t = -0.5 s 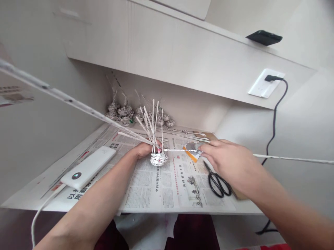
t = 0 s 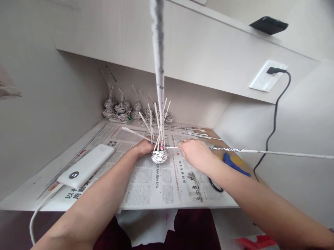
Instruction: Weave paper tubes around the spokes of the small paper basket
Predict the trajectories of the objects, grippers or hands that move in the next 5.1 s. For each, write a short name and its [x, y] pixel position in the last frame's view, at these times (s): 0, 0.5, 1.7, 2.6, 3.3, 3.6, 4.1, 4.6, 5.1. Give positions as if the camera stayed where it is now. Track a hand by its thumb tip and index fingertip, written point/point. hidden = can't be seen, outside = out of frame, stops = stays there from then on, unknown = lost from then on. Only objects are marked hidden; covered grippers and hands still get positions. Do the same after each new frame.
long rolled paper tube: [159, 69] [164, 69] [199, 61] [218, 63] [260, 85] [214, 65] [219, 66] [285, 95] [254, 68]
long rolled paper tube: [250, 151] [250, 150] [244, 159] [247, 159] [263, 183] [267, 189] [247, 193] [236, 188] [236, 176]
right hand: [183, 149]/[182, 151] [180, 151]/[181, 153] [175, 149]/[177, 153] [176, 151]/[176, 153] [171, 151]/[170, 150] [171, 152]/[171, 152] [170, 151]/[168, 152] [168, 149]/[166, 149] [166, 146]/[165, 148]

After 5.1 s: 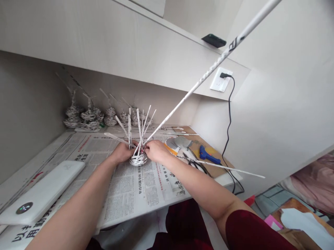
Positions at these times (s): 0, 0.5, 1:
long rolled paper tube: [209, 73] [204, 71] [188, 68]

